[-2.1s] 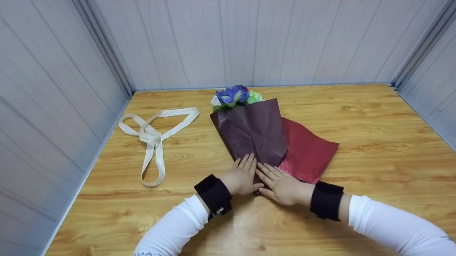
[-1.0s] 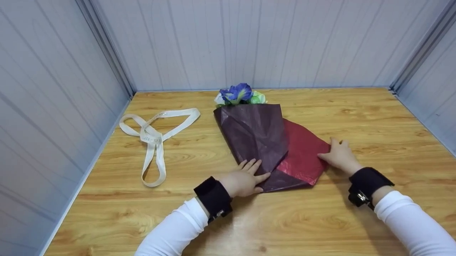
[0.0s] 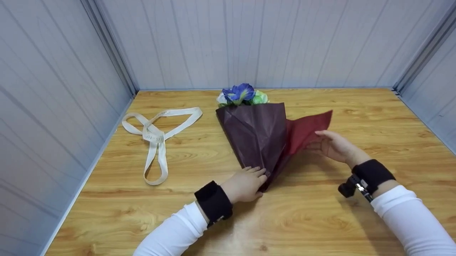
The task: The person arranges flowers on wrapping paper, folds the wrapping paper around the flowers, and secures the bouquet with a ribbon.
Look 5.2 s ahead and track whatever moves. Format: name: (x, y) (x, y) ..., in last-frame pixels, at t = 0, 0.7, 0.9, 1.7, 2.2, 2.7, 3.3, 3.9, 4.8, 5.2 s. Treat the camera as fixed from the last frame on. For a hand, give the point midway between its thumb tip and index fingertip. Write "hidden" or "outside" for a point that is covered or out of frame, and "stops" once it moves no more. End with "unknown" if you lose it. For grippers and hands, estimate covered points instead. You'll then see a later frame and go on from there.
flower bouquet in maroon wrapping paper: (258, 137) (246, 134) (245, 134) (241, 136) (241, 134) (241, 135) (241, 134) (242, 134) (244, 137) (248, 144)
left hand: (263, 184) (253, 192) (251, 192) (256, 196) (258, 191) (264, 189) unknown
right hand: (308, 134) (254, 125) (244, 131) (233, 140) (251, 159) (256, 167) (257, 175) (255, 163) (257, 180) (261, 185)

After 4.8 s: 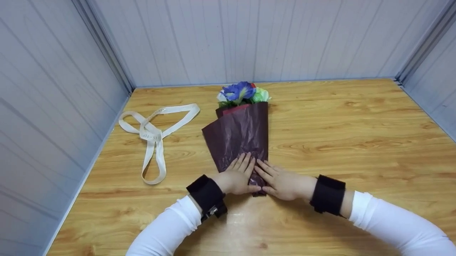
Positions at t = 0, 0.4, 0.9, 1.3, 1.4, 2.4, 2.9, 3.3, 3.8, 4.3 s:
flower bouquet in maroon wrapping paper: (242, 134) (247, 141) (247, 142) stops
left hand: (255, 171) (261, 182) (260, 183) unknown
right hand: (257, 176) (261, 182) (255, 153) (255, 139) (257, 135) (266, 130) (264, 174) (263, 186) (234, 156) (227, 139)

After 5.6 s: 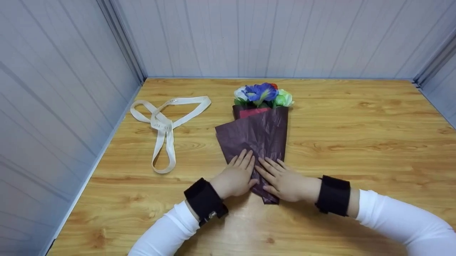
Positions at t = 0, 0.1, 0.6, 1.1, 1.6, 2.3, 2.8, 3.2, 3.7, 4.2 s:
flower bouquet in maroon wrapping paper: (259, 138) (258, 139) (257, 140) (269, 133) (281, 124) (287, 123) (314, 118) (316, 112) (320, 107) (320, 106)
left hand: (254, 169) (255, 173) (255, 178) (256, 177) (256, 178) (274, 179) (267, 176) unknown
right hand: (257, 176) (257, 181) (256, 198) (260, 186) (271, 174) (275, 172) (296, 164) (310, 157) (319, 148) (317, 139)

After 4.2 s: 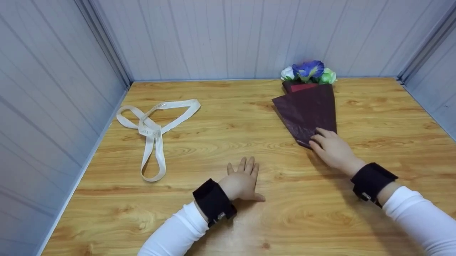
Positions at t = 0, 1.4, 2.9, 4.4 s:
cream ribbon: (152, 129) (152, 129) (156, 130) (211, 150)
right hand: (308, 139) (290, 142) (288, 155) (266, 163)

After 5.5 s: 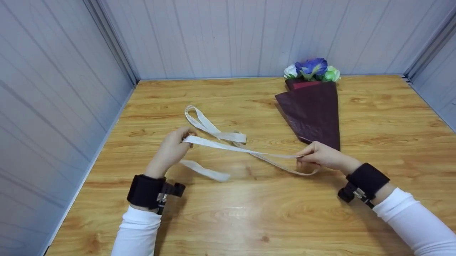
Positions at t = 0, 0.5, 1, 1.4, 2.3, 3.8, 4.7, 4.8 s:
cream ribbon: (242, 149) (246, 145) (246, 147) (246, 145) (261, 164) (263, 158) (267, 164) (267, 164)
left hand: (193, 140) (178, 144) (159, 142) (149, 139) (170, 162) (152, 162) stops
right hand: (291, 158) (304, 150) unknown

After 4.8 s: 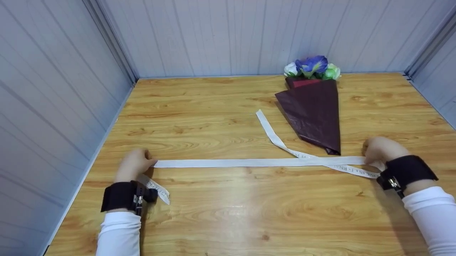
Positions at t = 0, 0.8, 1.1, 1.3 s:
left hand: (151, 161) (210, 117) (258, 115) (270, 118)

